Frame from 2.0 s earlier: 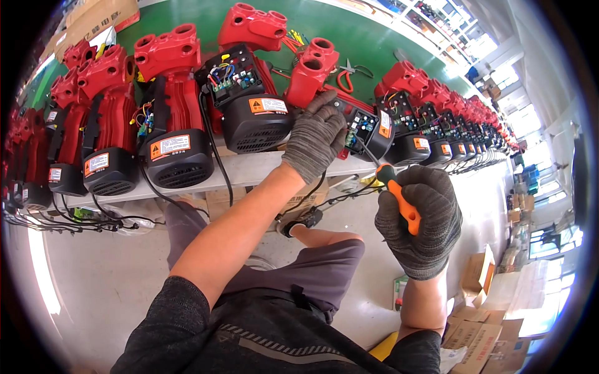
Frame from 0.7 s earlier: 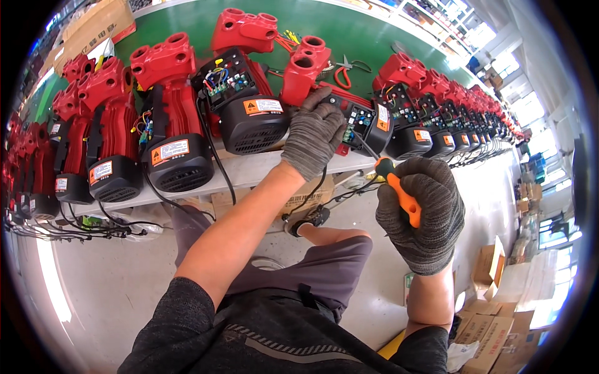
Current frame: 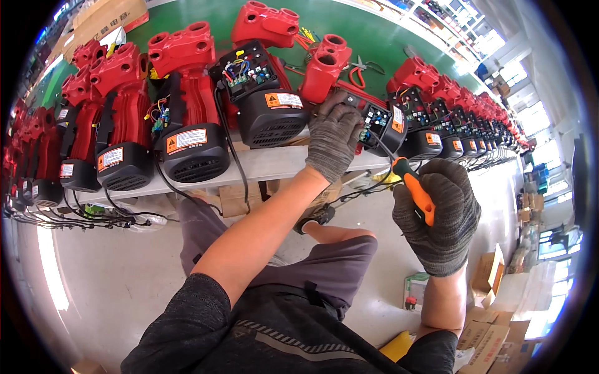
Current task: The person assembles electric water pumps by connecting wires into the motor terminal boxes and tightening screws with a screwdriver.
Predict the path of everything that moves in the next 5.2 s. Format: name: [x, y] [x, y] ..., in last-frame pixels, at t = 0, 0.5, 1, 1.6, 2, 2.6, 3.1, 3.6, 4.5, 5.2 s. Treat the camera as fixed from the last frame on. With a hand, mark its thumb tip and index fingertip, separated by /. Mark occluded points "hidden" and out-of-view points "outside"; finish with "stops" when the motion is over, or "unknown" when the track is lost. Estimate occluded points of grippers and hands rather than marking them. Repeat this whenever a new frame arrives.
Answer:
orange and dark green screwdriver: [402, 169] [378, 188] [362, 200] [375, 199] [369, 201] [361, 203] [387, 231] [387, 252] [390, 260] hidden
left hand: [359, 126]/[360, 119] [353, 132]/[354, 123] [350, 137]/[356, 127] [352, 137]/[357, 127] [349, 137]/[356, 128] [349, 137]/[353, 129] [348, 126]/[352, 120] [348, 124]/[350, 118] stops
right hand: [406, 189]/[427, 180] [385, 147]/[386, 128] [372, 134]/[361, 148] [362, 140]/[363, 141] [364, 146]/[368, 134] [365, 137]/[357, 148] [409, 181]/[403, 176] [407, 206]/[402, 203] [410, 216]/[405, 212] unknown

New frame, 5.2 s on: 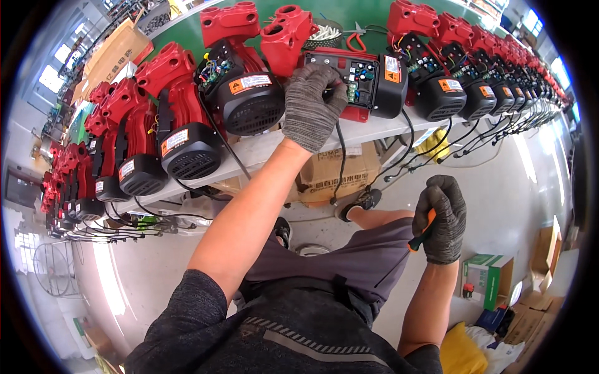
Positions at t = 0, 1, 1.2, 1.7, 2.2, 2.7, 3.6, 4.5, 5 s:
orange and dark green screwdriver: hidden [413, 245] [413, 245] [414, 246] [414, 246] [415, 247] [400, 175] [354, 64] [359, 62]
left hand: [340, 89]/[337, 82] [343, 89]/[341, 81] [343, 86]/[341, 80] [342, 85]/[339, 78] [341, 88]/[339, 81] [343, 88]/[340, 82] [344, 91]/[342, 83] [356, 95]/[354, 86] [357, 98]/[356, 88]

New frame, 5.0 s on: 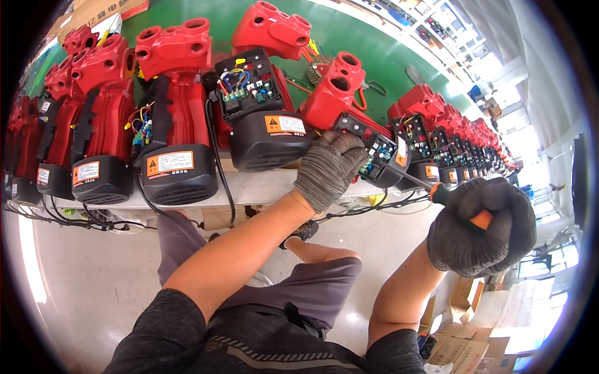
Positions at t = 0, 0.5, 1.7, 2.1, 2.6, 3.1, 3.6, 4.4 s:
orange and dark green screwdriver: [438, 194] [430, 192] [403, 214] [408, 212] [408, 210] [409, 214] [405, 217] [402, 218]
right hand: [506, 211]/[516, 180] [458, 196]/[483, 186] [404, 239]/[421, 227] [431, 248]/[432, 223] [432, 260]/[423, 233] [427, 259]/[421, 235] [409, 257]/[416, 237] [414, 268]/[410, 251]

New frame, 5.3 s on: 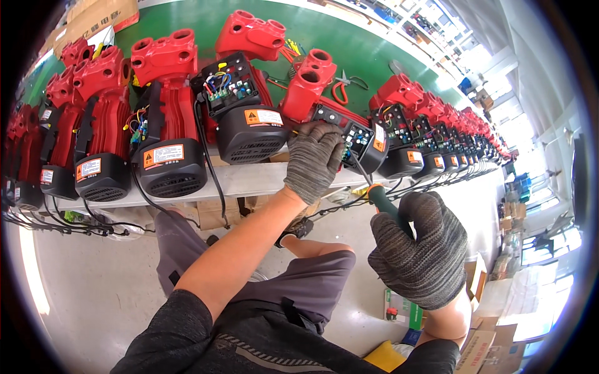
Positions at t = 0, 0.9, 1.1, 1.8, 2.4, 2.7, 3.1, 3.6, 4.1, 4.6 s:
orange and dark green screwdriver: [376, 194] [378, 195] [378, 196] [374, 197] [374, 191] [373, 193] [383, 190] [377, 194] [379, 189] [370, 178]
right hand: [391, 241]/[384, 226] [387, 243]/[383, 225] [389, 243]/[383, 224] [390, 243]/[383, 221] [386, 237]/[389, 197] [388, 246]/[388, 209] [398, 224]/[398, 190] [401, 229]/[380, 194] [388, 219]/[389, 197] [388, 205]/[381, 190]

